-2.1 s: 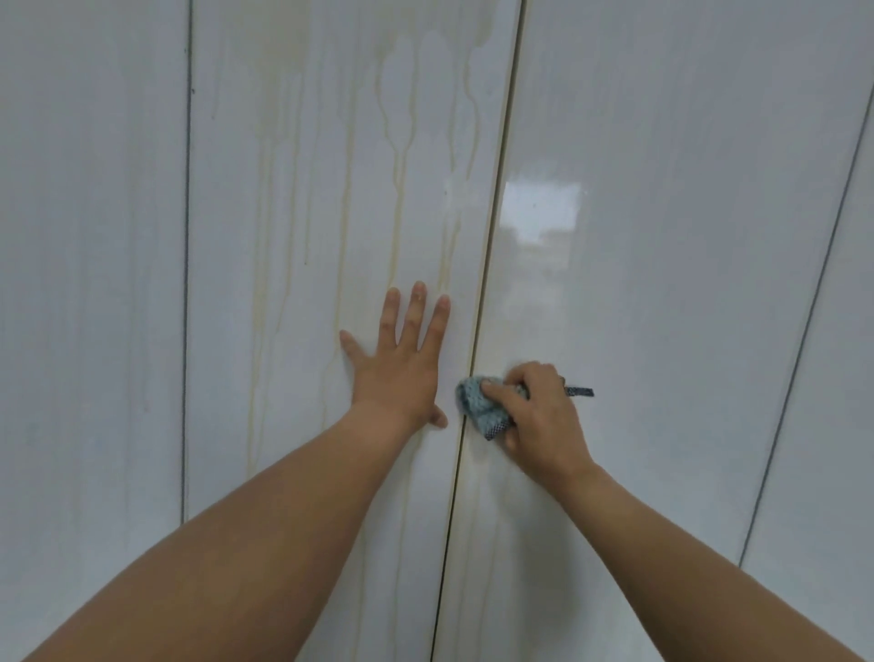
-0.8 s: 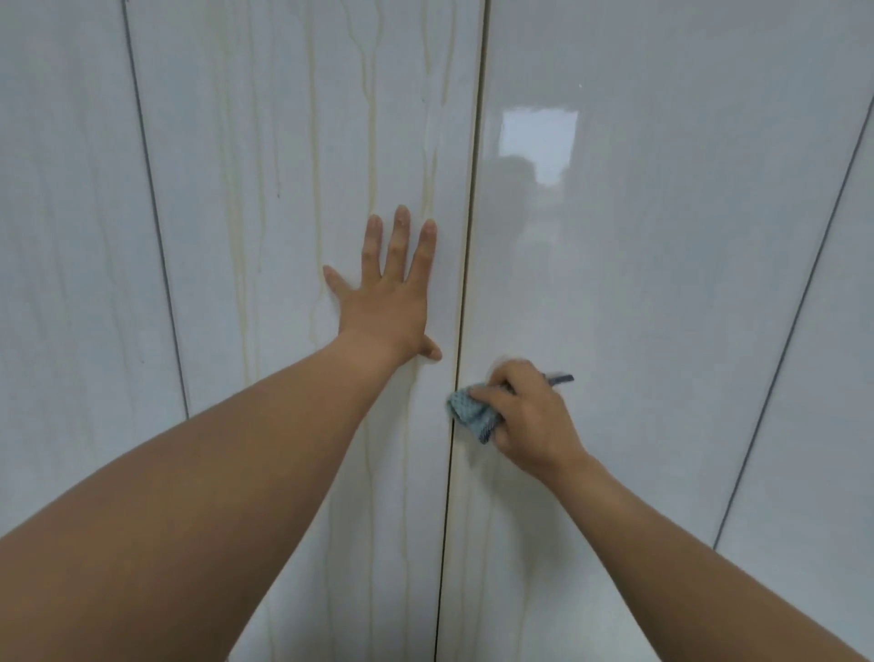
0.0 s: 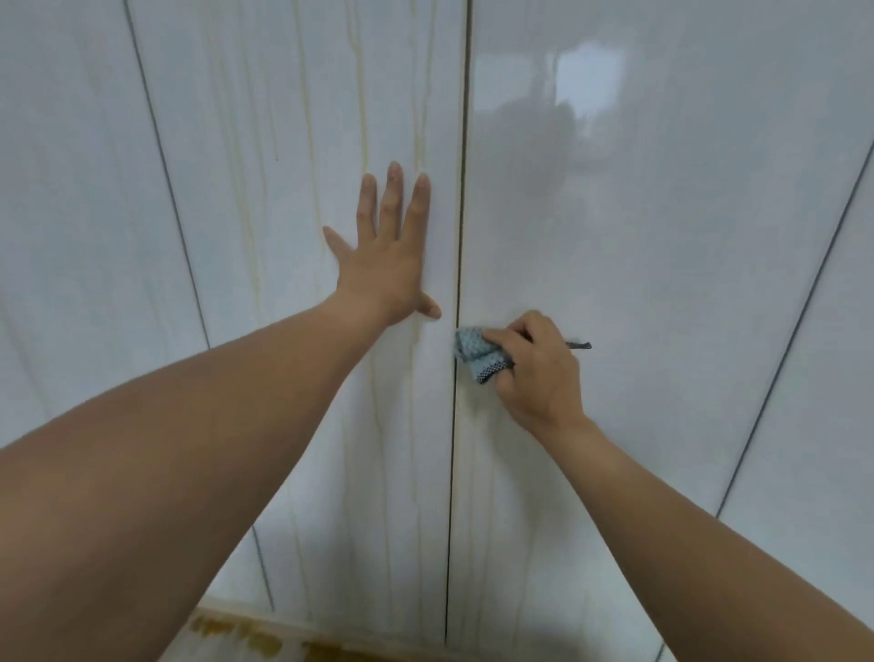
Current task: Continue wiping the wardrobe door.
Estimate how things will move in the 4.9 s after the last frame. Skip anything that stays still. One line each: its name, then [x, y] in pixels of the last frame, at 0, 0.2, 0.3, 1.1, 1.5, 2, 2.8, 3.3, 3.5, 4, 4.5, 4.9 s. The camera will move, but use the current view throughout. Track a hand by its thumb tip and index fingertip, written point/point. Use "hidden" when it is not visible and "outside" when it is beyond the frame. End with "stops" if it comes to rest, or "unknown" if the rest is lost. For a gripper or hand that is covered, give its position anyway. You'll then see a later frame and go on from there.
blue-grey cleaning cloth: [481, 355] [489, 333] [478, 365] [458, 470] [454, 462] [644, 427] [607, 512] [687, 531] [734, 506] [672, 520] [629, 530] [612, 496]
left hand: [449, 317]/[417, 178] [435, 365]/[385, 254] [413, 440]/[370, 342] [434, 471]/[385, 393] [438, 481]/[384, 395] [434, 499]/[395, 411] [428, 508]/[403, 417] [428, 508]/[403, 417] [431, 507]/[403, 417] stops
right hand: [505, 356]/[487, 337] [515, 340]/[499, 311] [499, 369]/[489, 350] [471, 462]/[470, 449] [466, 462]/[467, 448] [667, 452]/[658, 415] [621, 521]/[614, 506] [701, 563]/[694, 533] [743, 541]/[745, 505] [684, 554]/[683, 514] [649, 563]/[639, 524] [607, 521]/[613, 498]

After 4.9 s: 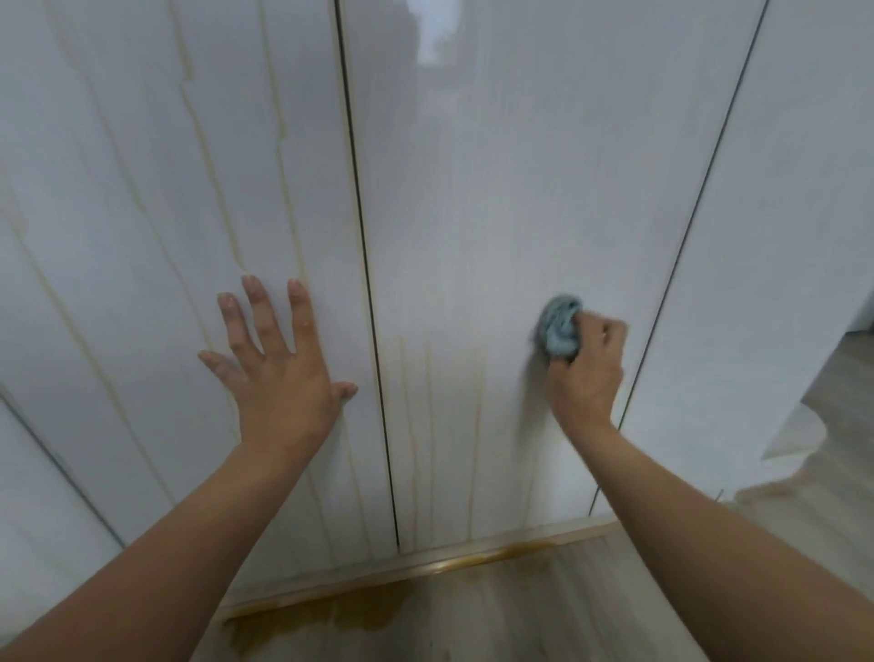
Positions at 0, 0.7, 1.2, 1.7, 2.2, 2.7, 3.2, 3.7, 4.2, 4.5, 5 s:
blue-grey cleaning cloth: [560, 329] [501, 363] [455, 388] [459, 399] [429, 382] [430, 391] [392, 376] [398, 393] [659, 338] [583, 409] [574, 417]
left hand: [356, 395]/[287, 285] [362, 390]/[288, 285] [363, 387]/[285, 283] [362, 386]/[282, 286] [361, 385]/[280, 285] [359, 383]/[280, 286] [358, 383]/[283, 286] [355, 389]/[288, 287] [351, 442]/[315, 331] stops
right hand: [559, 356]/[561, 331] [507, 356]/[506, 349] [456, 378]/[465, 371] [462, 385]/[470, 379] [433, 373]/[438, 365] [440, 381]/[441, 375] [408, 370]/[405, 361] [416, 383]/[411, 374] [658, 362]/[669, 339] [588, 431]/[589, 410] [581, 441]/[577, 415]

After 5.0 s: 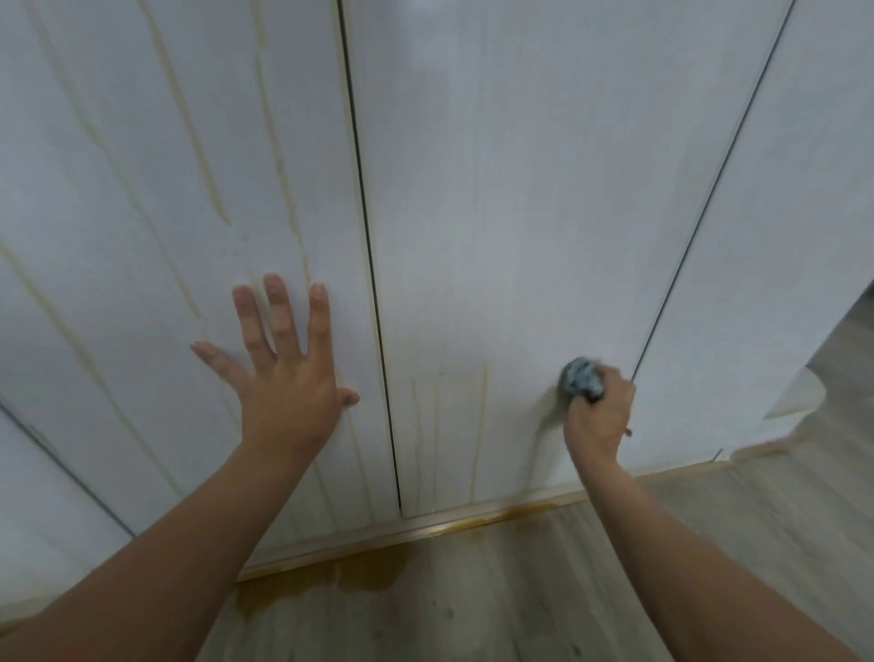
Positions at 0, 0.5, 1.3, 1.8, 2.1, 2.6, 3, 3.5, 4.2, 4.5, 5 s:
blue-grey cleaning cloth: [583, 381] [543, 385] [526, 350] [491, 372] [476, 375] [459, 345] [448, 365] [440, 356] [399, 364] [444, 441] [593, 412]
left hand: [355, 405]/[310, 289] [359, 403]/[308, 288] [359, 403]/[308, 286] [361, 403]/[309, 287] [360, 404]/[307, 287] [362, 401]/[307, 287] [364, 398]/[306, 287] [363, 400]/[307, 286] [362, 402]/[309, 288] [344, 448]/[322, 348] [360, 444]/[322, 345]
right hand: [590, 405]/[586, 378] [539, 400]/[540, 389] [525, 359]/[532, 349] [496, 378]/[500, 367] [490, 371]/[489, 369] [469, 340]/[470, 337] [458, 359]/[458, 354] [442, 350]/[445, 338] [408, 357]/[413, 352] [457, 445]/[461, 425] [578, 420]/[587, 411]

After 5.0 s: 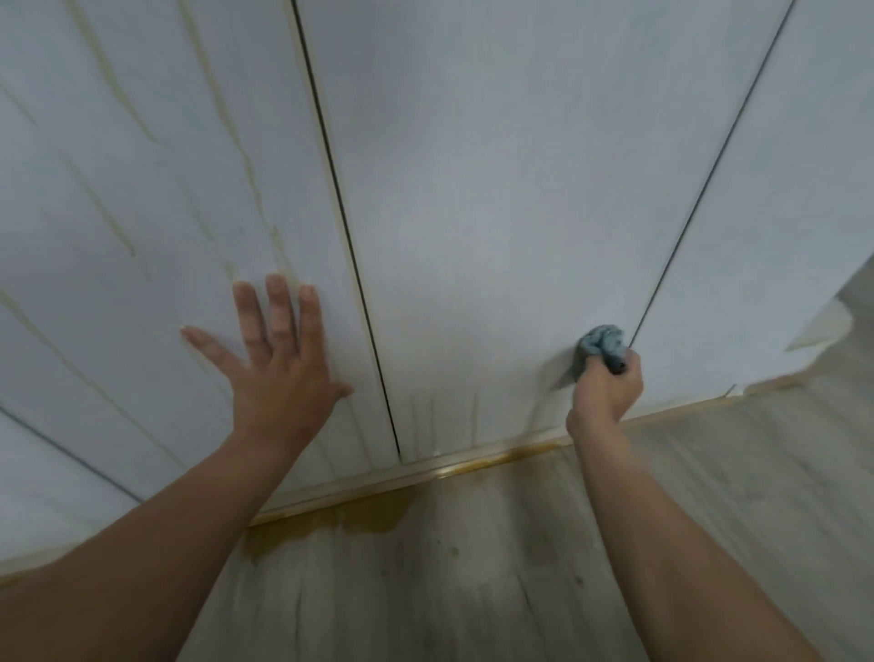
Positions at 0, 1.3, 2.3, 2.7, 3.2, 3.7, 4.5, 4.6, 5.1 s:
blue-grey cleaning cloth: [602, 348] [500, 374] [413, 400] [410, 406] [621, 371] [595, 376] [472, 399] [482, 400] [418, 420]
left hand: [349, 390]/[294, 282] [353, 390]/[295, 283] [353, 389]/[295, 284] [354, 384]/[298, 286] [353, 396]/[314, 310] stops
right hand: [586, 358]/[595, 348] [490, 380]/[494, 371] [409, 411]/[408, 394] [413, 412]/[413, 406] [610, 382]/[618, 371] [591, 395]/[595, 374] [474, 419]/[470, 407] [484, 417]/[480, 406] [424, 438]/[417, 423]

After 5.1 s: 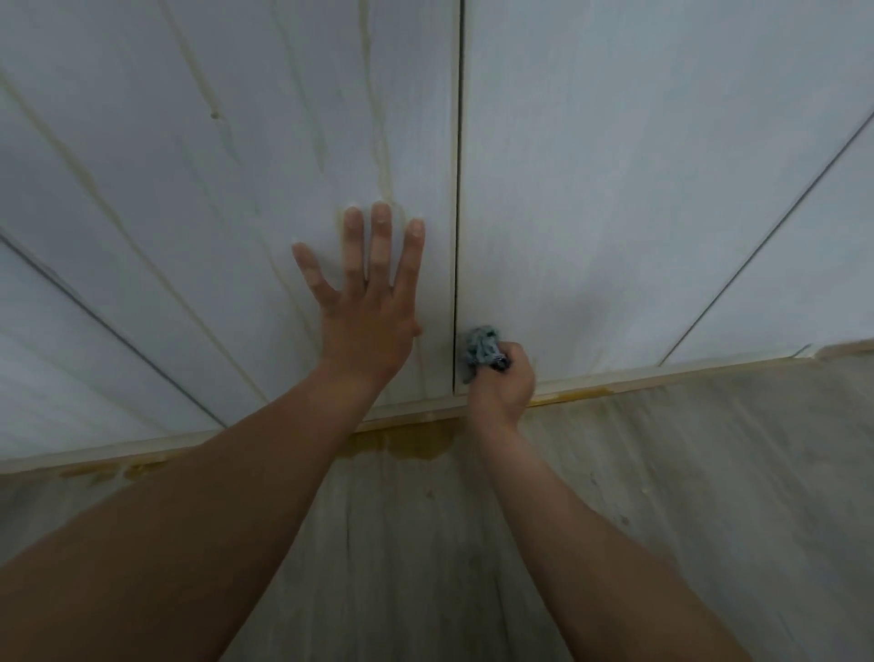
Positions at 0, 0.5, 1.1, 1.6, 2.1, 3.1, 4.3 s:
blue-grey cleaning cloth: [482, 351] [462, 357] [595, 353] [638, 340] [597, 346] [485, 366] [634, 357]
left hand: [406, 313]/[402, 218] [407, 316]/[402, 218] [414, 348]/[417, 255] [418, 340]/[416, 261] [420, 339]/[419, 261] [415, 333]/[417, 262] [419, 341]/[421, 260]
right hand: [487, 369]/[482, 353] [471, 378]/[468, 354] [596, 362]/[605, 362] [631, 352]/[636, 348] [596, 362]/[594, 353] [485, 383]/[482, 371] [630, 371]/[628, 365]

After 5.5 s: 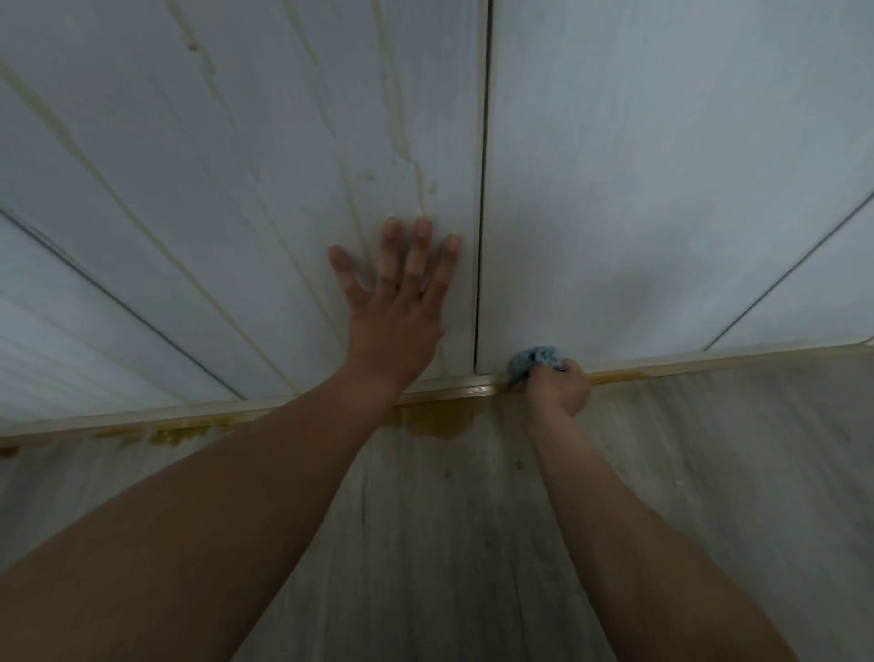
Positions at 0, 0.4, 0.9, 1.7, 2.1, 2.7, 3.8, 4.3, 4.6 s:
blue-grey cleaning cloth: [535, 360] [516, 361] [534, 369] [666, 378] [643, 376] [599, 382] [519, 388] [483, 397] [461, 427]
left hand: [434, 308]/[438, 228] [424, 303]/[438, 228] [413, 287]/[439, 229] [438, 316]/[436, 228] [452, 312]/[438, 228] [441, 312]/[436, 229] [427, 304]/[434, 231] [429, 297]/[432, 232] [422, 296]/[433, 229]
right hand: [540, 370]/[536, 365] [530, 360]/[522, 361] [529, 375]/[544, 366] [657, 389]/[670, 382] [628, 391]/[634, 381] [597, 401]/[603, 381] [528, 400]/[516, 387] [497, 405]/[483, 396] [478, 427]/[463, 426]

